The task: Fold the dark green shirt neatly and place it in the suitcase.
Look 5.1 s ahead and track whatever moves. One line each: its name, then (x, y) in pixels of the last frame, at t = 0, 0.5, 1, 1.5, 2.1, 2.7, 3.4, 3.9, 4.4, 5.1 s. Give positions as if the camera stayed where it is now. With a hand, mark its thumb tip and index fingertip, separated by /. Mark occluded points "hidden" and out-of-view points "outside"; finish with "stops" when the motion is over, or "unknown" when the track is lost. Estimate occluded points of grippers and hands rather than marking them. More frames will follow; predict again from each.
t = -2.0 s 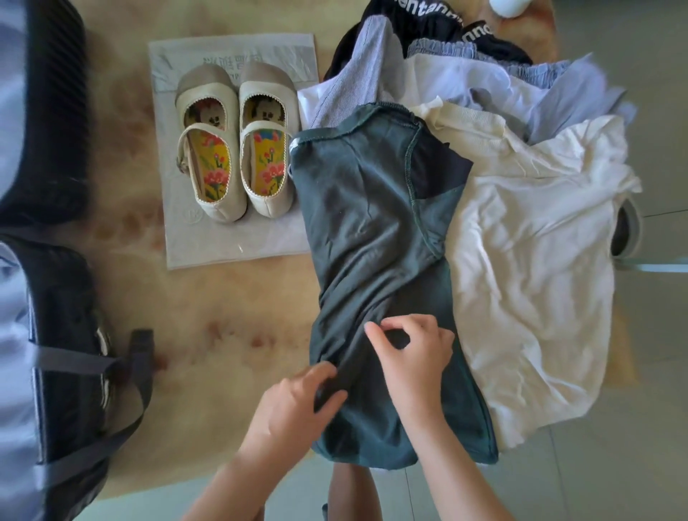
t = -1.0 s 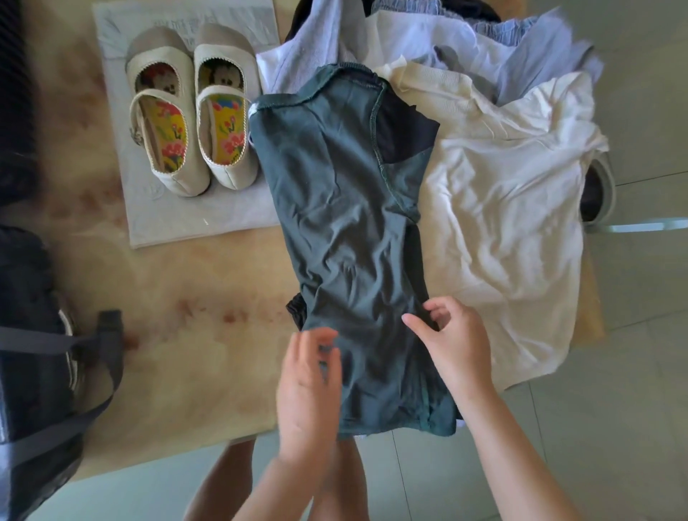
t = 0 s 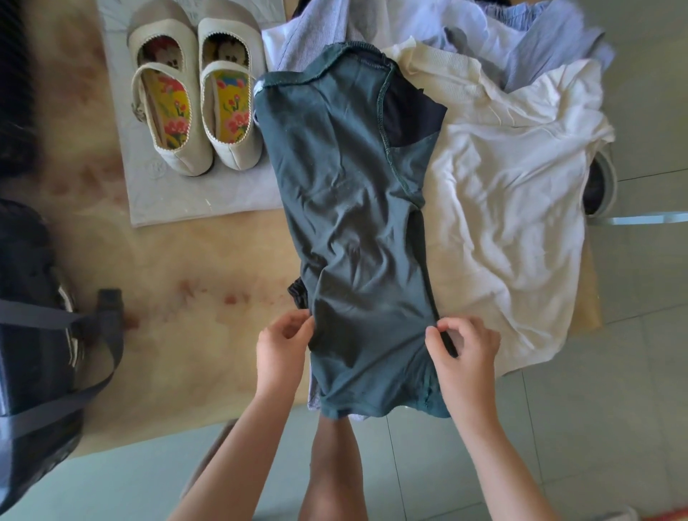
left hand: (313, 318)/(320, 315) (298, 324)/(304, 321) (297, 278)/(298, 285) (332, 345)/(323, 343) (353, 400)/(332, 374) (357, 426)/(353, 421) (345, 471)/(355, 469) (345, 436)/(341, 425) (338, 437)/(340, 441) (334, 446)/(334, 434)
right hand: (427, 331)/(430, 331) (434, 323)/(446, 317) (409, 226)/(417, 237) (421, 307)/(443, 289) (431, 395)/(446, 382) (478, 389)/(481, 392) (443, 400)/(459, 394) (448, 393)/(469, 384) (447, 395)/(453, 401) (430, 397)/(443, 403)

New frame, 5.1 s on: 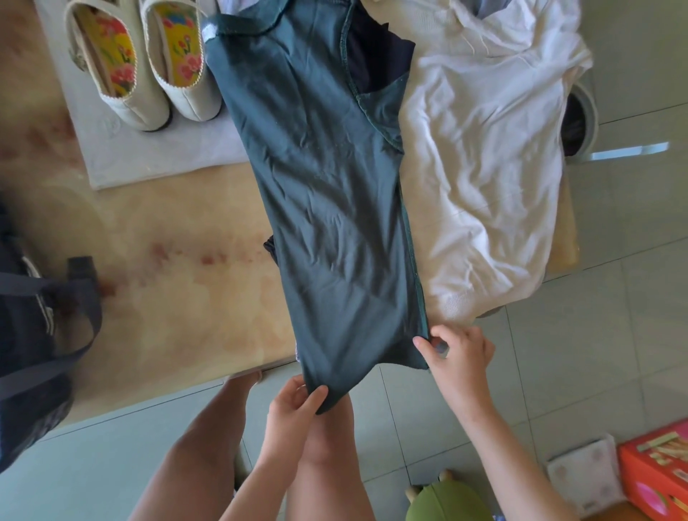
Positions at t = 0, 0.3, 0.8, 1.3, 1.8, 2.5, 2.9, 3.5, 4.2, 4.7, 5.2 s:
dark green shirt: (330, 185) (332, 188) (336, 197) (326, 163) (328, 156) (328, 151) (325, 148) (326, 149) (327, 145) (325, 147) (341, 167)
left hand: (323, 392)/(323, 381) (329, 394)/(334, 390) (330, 400)/(331, 393) (264, 232)/(269, 231) (280, 237)/(262, 228) (286, 201)/(276, 194) (262, 179)/(256, 180) (267, 214)/(251, 215) (252, 179)/(245, 185) (292, 256)/(268, 245) (287, 285)/(264, 258)
right hand: (414, 340)/(426, 344) (432, 347)/(443, 354) (441, 345)/(449, 318) (424, 192)/(416, 187) (397, 204)/(411, 181) (394, 177)/(395, 160) (396, 140)/(404, 137) (394, 184)/(409, 173) (419, 130)/(426, 134) (399, 233)/(414, 201) (420, 248)/(436, 228)

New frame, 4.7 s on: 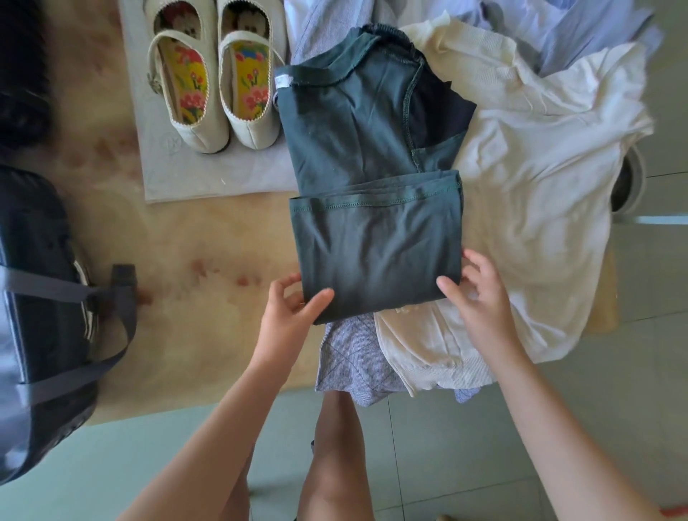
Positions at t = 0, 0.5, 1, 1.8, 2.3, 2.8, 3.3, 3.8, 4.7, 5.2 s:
dark green shirt: (374, 188) (386, 209) (384, 215) (386, 163) (366, 143) (361, 124) (366, 129) (369, 138) (365, 139) (312, 140)
left hand: (328, 291)/(305, 275) (319, 318)/(299, 289) (355, 364)/(359, 311) (305, 185)/(304, 205) (322, 153)/(298, 147) (298, 136)/(290, 135) (330, 195)/(280, 160) (304, 211)/(269, 145) (324, 173)/(327, 130) (280, 181)/(276, 121)
right hand: (437, 280)/(456, 250) (455, 297)/(474, 278) (430, 335)/(430, 290) (470, 155)/(471, 157) (415, 136)/(434, 109) (423, 115)/(444, 83) (438, 184)/(482, 122) (449, 187)/(474, 134) (424, 183)/(419, 133) (395, 190)/(387, 118)

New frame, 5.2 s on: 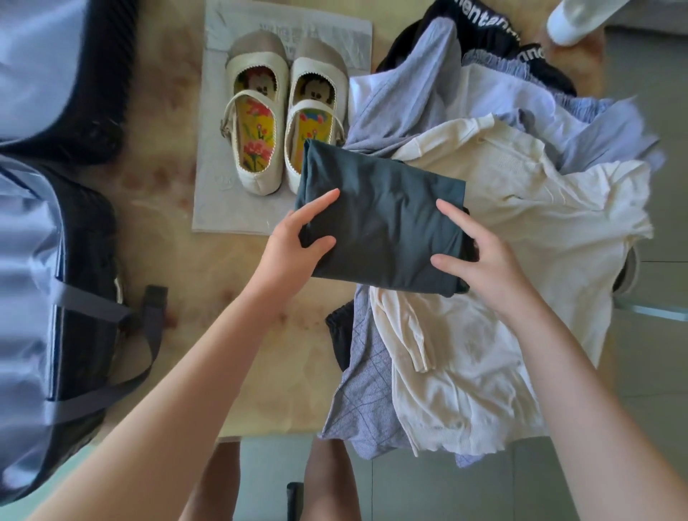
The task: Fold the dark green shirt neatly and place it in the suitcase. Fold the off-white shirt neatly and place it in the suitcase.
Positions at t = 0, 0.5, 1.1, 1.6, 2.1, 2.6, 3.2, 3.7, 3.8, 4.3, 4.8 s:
dark green shirt: (384, 220) outside outside outside outside outside hidden hidden hidden hidden hidden
off-white shirt: (511, 279) (511, 279) (511, 279) (511, 279) (511, 279) (511, 279) (498, 283) (486, 294) (487, 294) (486, 287) (486, 287)
left hand: (331, 237)/(338, 186) (9, 220)/outside outside outside outside outside (312, 273)/(318, 257) (350, 283)/(363, 305) (347, 285)/(360, 306) (286, 235)/(282, 203) (309, 253)/(305, 250)
right hand: (433, 260)/(435, 198) (169, 239)/(159, 147) outside outside outside outside (379, 311)/(391, 297) (353, 335)/(347, 339) (344, 341)/(342, 343) (363, 316)/(360, 299) (386, 271)/(384, 251)

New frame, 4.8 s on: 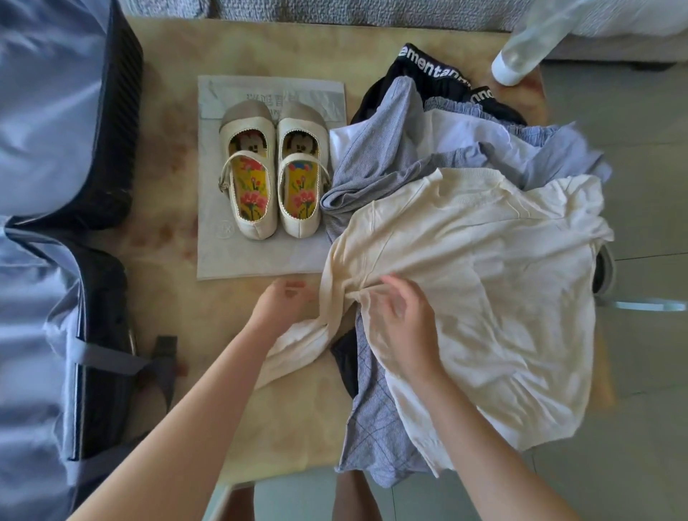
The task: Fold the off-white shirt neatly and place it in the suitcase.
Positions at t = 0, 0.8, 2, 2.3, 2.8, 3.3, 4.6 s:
off-white shirt: (478, 301) (460, 303) (450, 306) (450, 295) (446, 291) (437, 291) (452, 283)
left hand: (309, 288)/(305, 285) (305, 243)/(310, 255) (425, 229)/(431, 195) (422, 212)/(420, 161) (426, 203)/(417, 156) (414, 243)/(410, 210) (396, 425)/(364, 403)
right hand: (382, 296)/(378, 278) (404, 169)/(406, 169) (503, 186)/(516, 169) (539, 141)/(538, 142) (499, 168)/(522, 131) (459, 226)/(473, 199) (464, 424)/(460, 380)

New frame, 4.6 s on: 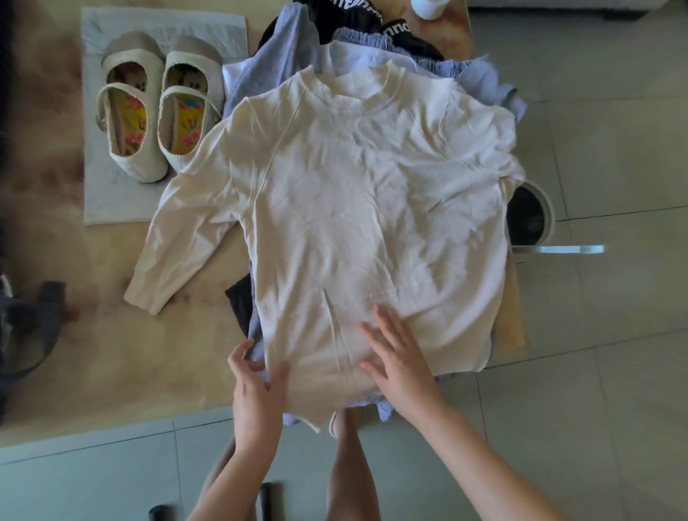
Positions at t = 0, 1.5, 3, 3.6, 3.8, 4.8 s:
left hand: (285, 361)/(254, 342) (313, 380)/(276, 354) (265, 396)/(256, 354) (280, 383)/(253, 350) (286, 373)/(250, 349) (348, 252)/(345, 215)
right hand: (358, 361)/(359, 320) (478, 348)/(479, 350) (484, 374)/(486, 367) (479, 377)/(496, 367) (478, 365)/(493, 362) (420, 251)/(426, 232)

